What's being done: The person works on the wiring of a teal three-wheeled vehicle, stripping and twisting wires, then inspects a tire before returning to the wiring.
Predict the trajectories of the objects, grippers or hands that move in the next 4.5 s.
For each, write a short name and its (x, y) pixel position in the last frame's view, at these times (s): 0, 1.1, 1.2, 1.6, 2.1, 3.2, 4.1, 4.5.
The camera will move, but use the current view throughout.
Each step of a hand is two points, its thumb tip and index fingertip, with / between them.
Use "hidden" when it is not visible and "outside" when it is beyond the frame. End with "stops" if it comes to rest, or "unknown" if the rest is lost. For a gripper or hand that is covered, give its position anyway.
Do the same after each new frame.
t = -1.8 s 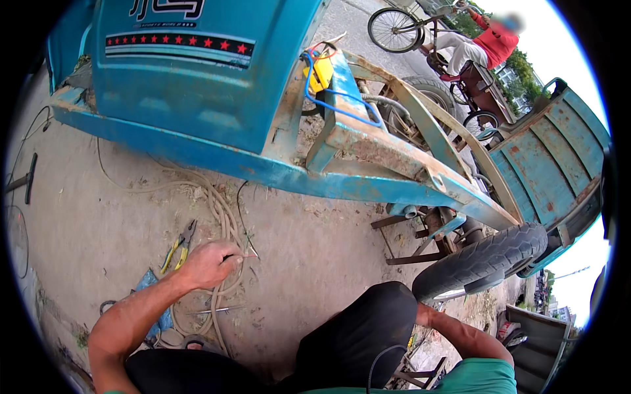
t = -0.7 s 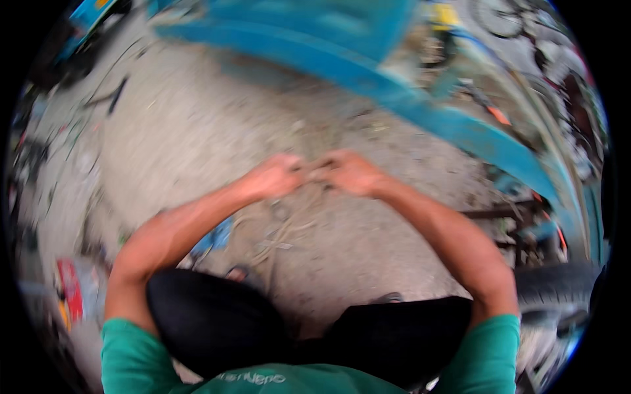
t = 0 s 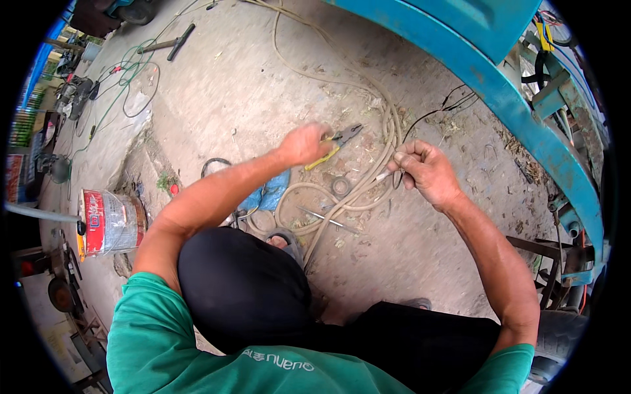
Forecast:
yellow-handled pliers: (335, 145) (329, 149) (329, 148) (327, 145) (325, 140) (362, 157) (353, 159) (354, 158)
thin black electrical wire: (405, 141) (417, 138) (420, 136) (420, 136) (421, 137) (421, 126) (420, 133) (421, 135)
left hand: (330, 144)/(328, 135) (323, 155)/(326, 159) (323, 152)/(325, 158) (326, 155)/(324, 159) (332, 163)/(334, 164) (362, 183)/(365, 185) (356, 183)/(348, 175) (356, 182)/(350, 173)
right hand: (398, 157)/(396, 159) (382, 151)/(380, 150) (383, 149)/(381, 151) (383, 147)/(382, 152) (384, 146)/(382, 152) (393, 143)/(392, 147) (382, 148)/(383, 154) (380, 149)/(381, 156)

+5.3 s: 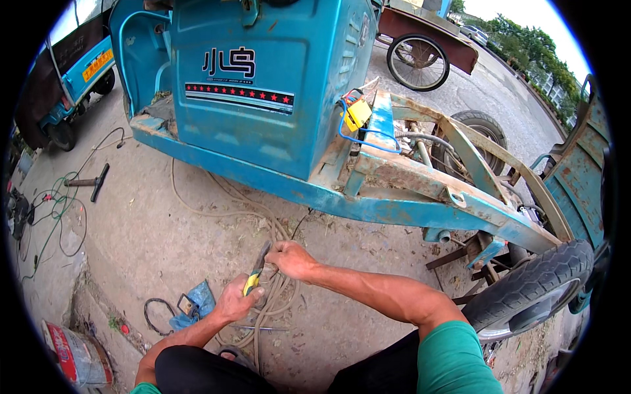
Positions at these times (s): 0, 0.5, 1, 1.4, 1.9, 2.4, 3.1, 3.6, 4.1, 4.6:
yellow-handled pliers: (256, 272) (256, 271) (255, 272) (252, 272) (254, 272) (252, 274) (255, 270) (255, 268) (254, 269) (220, 262)
thin black electrical wire: (293, 236) (283, 238) (285, 237) (291, 237) (287, 237) (282, 238) (281, 233) (280, 233) (285, 233) (296, 235)
left hand: (262, 292)/(254, 288) (263, 290)/(258, 293) (260, 290)/(262, 292) (261, 291)/(253, 287) (260, 291)/(258, 292) (257, 291)/(259, 292) (258, 286)/(251, 277) (264, 288)/(257, 282) (261, 288)/(265, 282) (224, 279)/(216, 275)

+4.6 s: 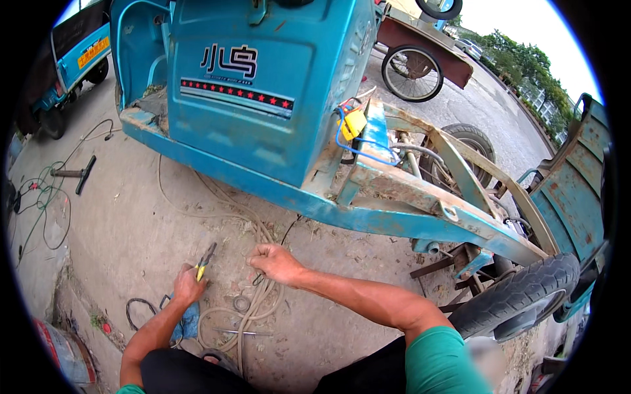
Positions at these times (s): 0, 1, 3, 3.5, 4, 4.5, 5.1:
thin black electrical wire: (283, 241) (277, 254) (264, 238) hidden hidden hidden hidden
loose black rubber tire: (439, 6) (439, 6) (439, 6) (439, 6) (439, 6) outside (490, 6)
left hand: (207, 282)/(198, 277) (235, 289)/(235, 284) (230, 290)/(228, 283) (342, 154)/(342, 137) (325, 117)/(347, 90) (319, 125)/(341, 101) (323, 112)/(343, 91)
right hand: (248, 262)/(251, 266) (246, 285)/(251, 283) (257, 378)/(250, 358) (438, 54)/(437, 62) (429, 49)/(446, 62) (421, 36)/(441, 45) (541, 63)/(527, 62)

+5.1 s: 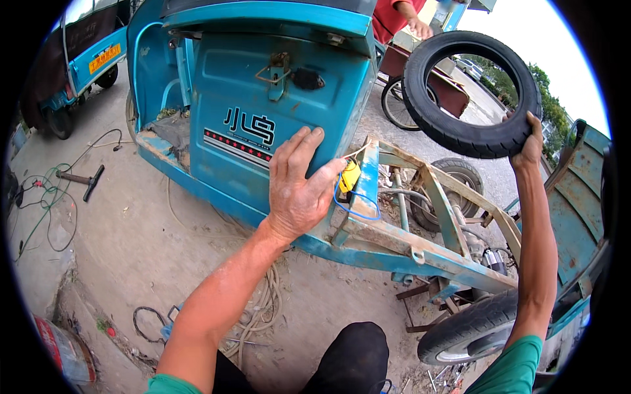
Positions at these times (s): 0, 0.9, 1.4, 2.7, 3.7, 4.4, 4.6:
loose black rubber tire: (471, 95) hidden (505, 267) (516, 248) (513, 245) (504, 243) (500, 243)
left hand: (326, 174)/(342, 162) (390, 202)/(382, 158) (389, 207)/(397, 162) (380, 213)/(392, 180) (383, 211)/(393, 180) stops
right hand: (527, 112)/(514, 110) (554, 218)/(531, 182) (520, 224)/(524, 196) (517, 213)/(518, 196) (518, 212)/(516, 196) (515, 201)/(512, 186) (514, 201)/(511, 187)

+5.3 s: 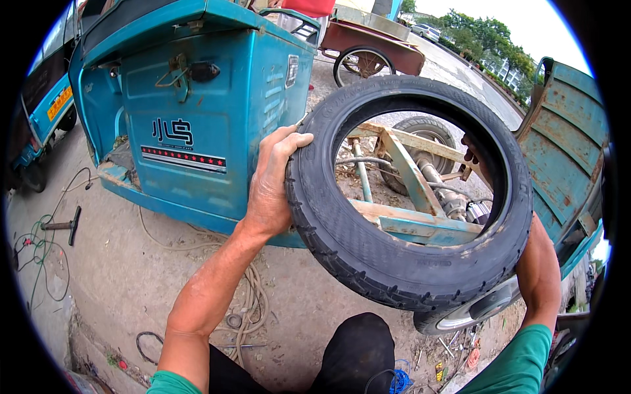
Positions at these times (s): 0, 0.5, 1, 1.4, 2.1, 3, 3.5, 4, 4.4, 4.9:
loose black rubber tire: (409, 189) (412, 190) (412, 183) (402, 81) (381, 91) (378, 95) stops
left hand: (323, 181)/(308, 135) (326, 183)/(312, 132) (320, 183)/(305, 132) (336, 153)/(311, 118) (324, 135)/(300, 111) (314, 133)/(298, 116) (311, 133)/(297, 115) (307, 130)/(300, 116) (312, 139)/(304, 118) (314, 144)/(301, 115)
right hand: (482, 146)/(475, 134) (483, 142)/(475, 131) (475, 136)/(466, 126) (478, 125)/(466, 124) (471, 120)/(460, 123) (467, 132)/(458, 119) (469, 138)/(458, 119) (470, 136)/(457, 120) stops

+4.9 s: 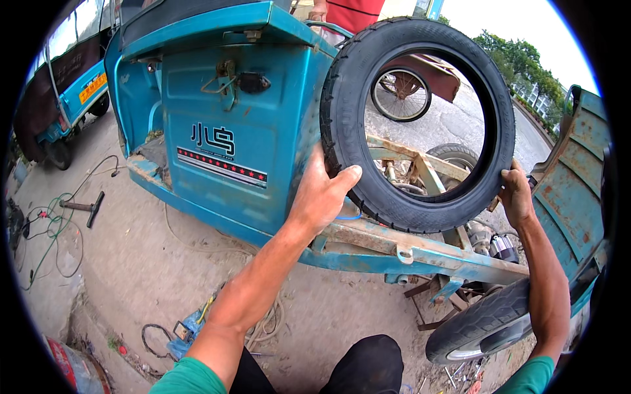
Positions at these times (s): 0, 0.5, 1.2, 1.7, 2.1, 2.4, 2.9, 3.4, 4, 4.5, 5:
loose black rubber tire: (419, 125) (418, 125) (418, 125) (418, 126) (418, 126) (421, 122) (441, 192) (430, 198) (436, 188) (439, 189) (441, 176)
left hand: (356, 169)/(344, 137) (353, 167)/(343, 140) (351, 167)/(343, 143) (351, 166)/(343, 142) (351, 167)/(343, 140) (359, 167)/(346, 139) (364, 176)/(329, 119) (353, 182)/(326, 128) (357, 184)/(341, 123) (373, 189)/(343, 125) (358, 168)/(339, 122)
right hand: (506, 171)/(494, 156) (503, 172)/(493, 153) (502, 171)/(492, 154) (502, 172)/(492, 159) (502, 171)/(492, 158) (502, 172)/(493, 155) (510, 176)/(497, 182) (528, 147)/(500, 153) (518, 158)/(508, 157) (527, 157)/(509, 168) (548, 148)/(518, 144)

